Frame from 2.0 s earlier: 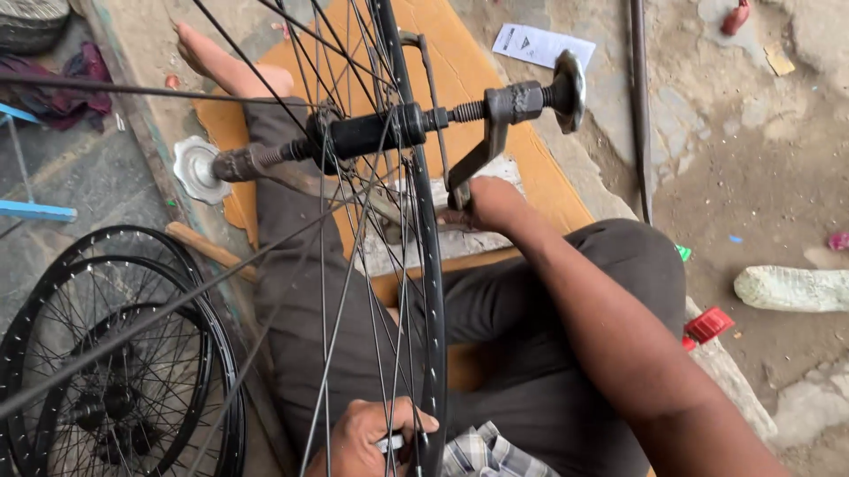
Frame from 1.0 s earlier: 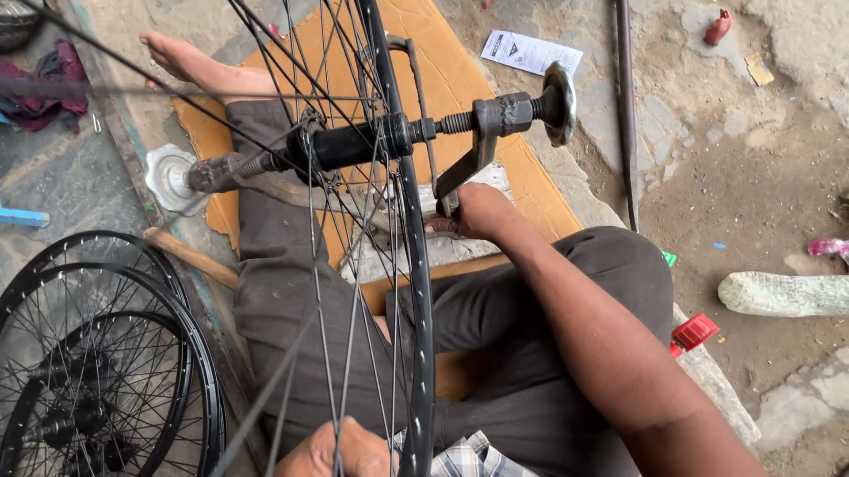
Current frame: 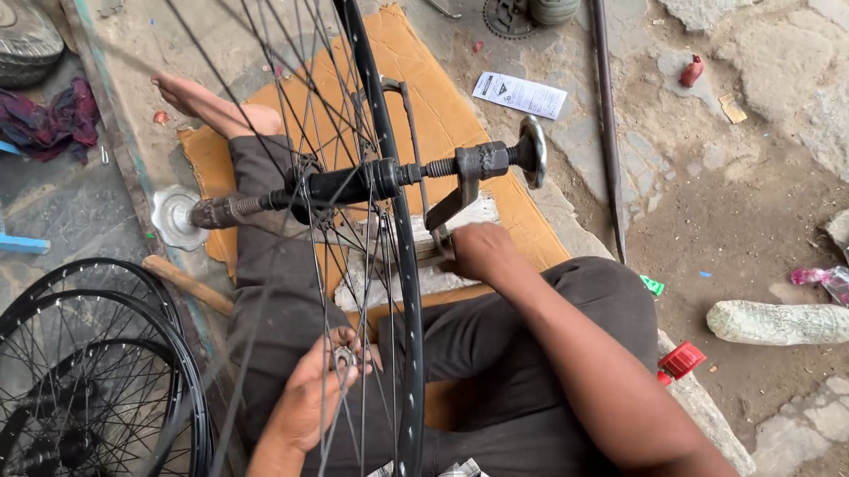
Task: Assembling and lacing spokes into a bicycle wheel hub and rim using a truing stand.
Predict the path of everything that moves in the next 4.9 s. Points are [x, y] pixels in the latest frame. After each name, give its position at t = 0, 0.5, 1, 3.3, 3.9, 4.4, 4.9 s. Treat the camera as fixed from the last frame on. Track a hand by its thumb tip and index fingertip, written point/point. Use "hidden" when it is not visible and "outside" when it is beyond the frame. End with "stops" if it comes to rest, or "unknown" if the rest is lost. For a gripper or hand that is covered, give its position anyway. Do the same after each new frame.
black spoked bicycle wheel: [342, 186] [325, 182] [332, 169] [326, 169] [325, 175] [325, 185] [298, 252]
small round metal spoke wrench: [345, 359] [364, 354] [386, 351] hidden hidden [350, 304] [304, 244]
left hand: [354, 369]/[357, 338] [376, 364]/[382, 349] [380, 359]/[397, 340] unknown
right hand: [438, 269]/[460, 254] [392, 359]/[378, 330] [402, 343]/[388, 318] [392, 316]/[378, 304] [396, 317]/[379, 302] [406, 329]/[397, 326] outside

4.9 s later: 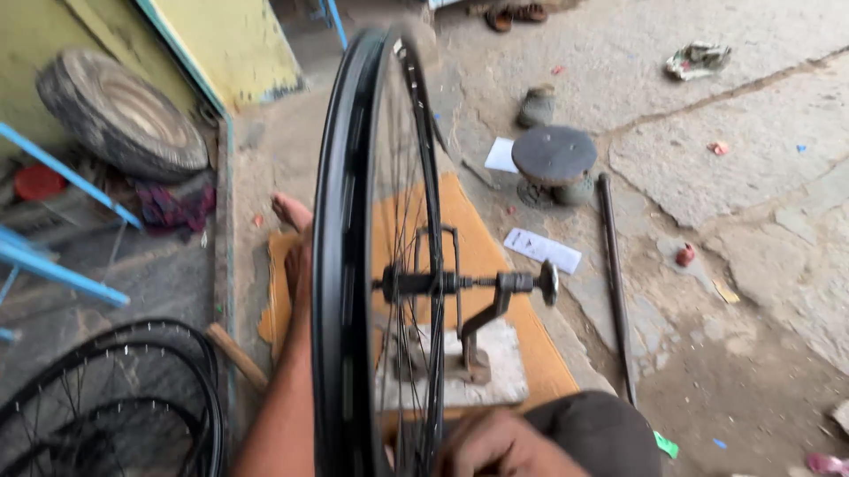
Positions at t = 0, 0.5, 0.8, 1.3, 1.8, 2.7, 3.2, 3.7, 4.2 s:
black spoked bicycle wheel: [409, 284] [408, 253] [411, 256] [390, 264] stops
small round metal spoke wrench: [359, 300] [343, 192] hidden hidden hidden hidden hidden hidden hidden
left hand: [356, 238]/[352, 230] [333, 186]/[341, 171] [350, 197]/[356, 179] [361, 226]/[364, 211] [375, 312]/[374, 296] [369, 329]/[366, 313] [365, 343]/[360, 327] [368, 355]/[361, 338] [422, 336]/[411, 320]
right hand: outside [440, 124]/[425, 139] [451, 141]/[437, 156] [472, 377]/[483, 353] [453, 333]/[469, 324] [470, 328]/[470, 312] [472, 331]/[472, 317] [475, 328]/[473, 315] [469, 324]/[468, 313]

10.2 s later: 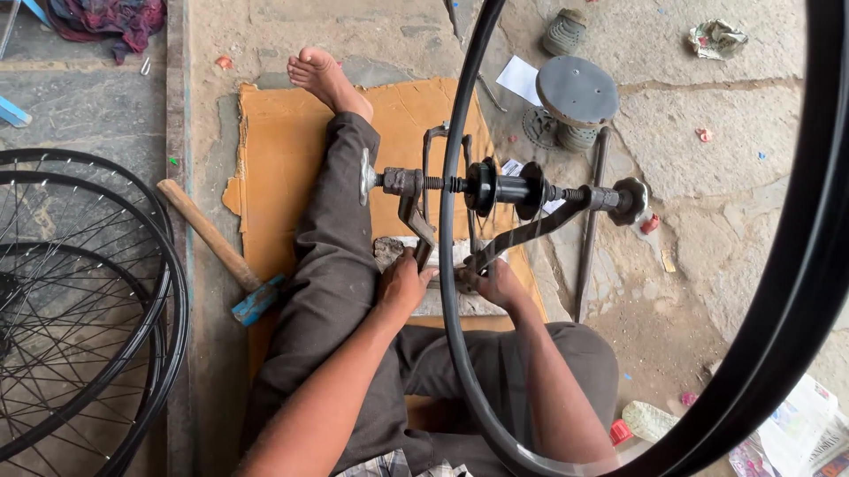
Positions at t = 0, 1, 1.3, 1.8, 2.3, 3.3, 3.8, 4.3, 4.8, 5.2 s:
right hand: [462, 274]/[466, 271] [476, 287]/[484, 272] [580, 271]/[565, 262] [644, 25]/[553, 16] [514, 269]/[507, 270] [466, 269]/[472, 259] [469, 278]/[468, 258] [465, 276]/[467, 252] [463, 276]/[465, 259] [466, 279]/[471, 264]

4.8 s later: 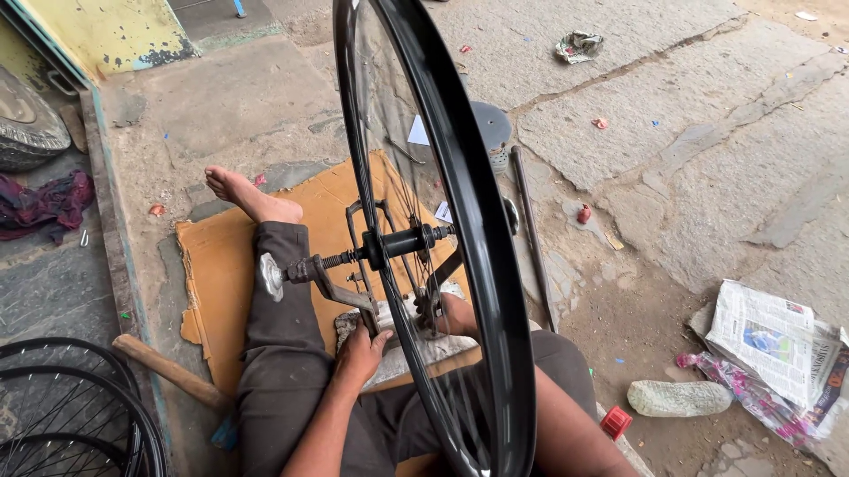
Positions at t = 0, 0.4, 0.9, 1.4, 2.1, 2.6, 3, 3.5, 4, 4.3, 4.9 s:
left hand: [388, 331]/[372, 316] [388, 331]/[371, 315] [387, 332]/[370, 319] [387, 331]/[370, 318] [386, 328]/[370, 315] [388, 329]/[362, 312] [389, 325]/[366, 310] [372, 337]/[355, 317] [298, 190]/[298, 177] [309, 195]/[309, 184] [293, 194]/[246, 173]
right hand: [421, 323]/[420, 306] [425, 325]/[426, 309] [426, 324]/[423, 313] [425, 324]/[424, 310] [421, 318]/[420, 303] [433, 321]/[423, 317] [423, 319]/[425, 311] [431, 300]/[423, 303] [431, 314]/[419, 315] [419, 336]/[421, 326] [417, 332]/[424, 325]

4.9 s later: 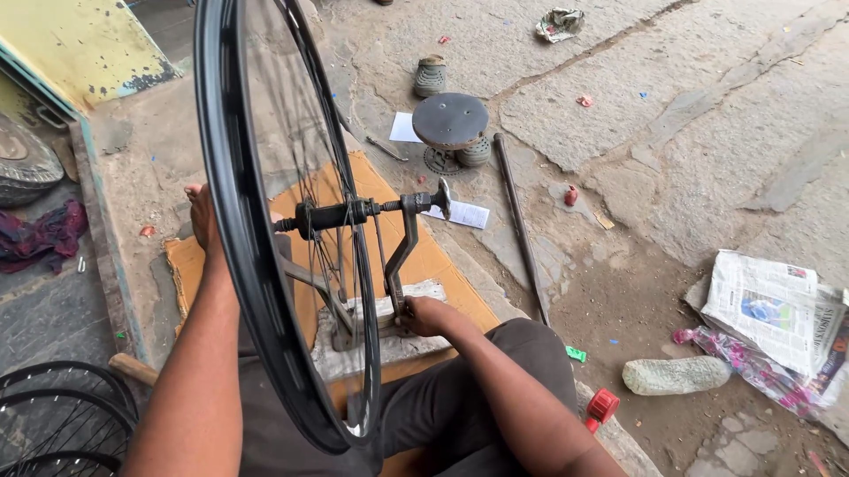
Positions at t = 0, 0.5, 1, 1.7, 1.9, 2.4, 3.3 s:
left hand: [252, 195]/[199, 180] [269, 211]/[229, 198] [240, 189]/[211, 180] [231, 175]/[232, 186] [225, 170]/[232, 189] [223, 173]/[229, 177] [231, 197]/[233, 184]
right hand: [396, 321]/[405, 312] [399, 322]/[407, 310] [394, 323]/[402, 307] [394, 321]/[399, 306] [394, 321]/[396, 306] [391, 321]/[395, 303] [343, 108]/[343, 112]

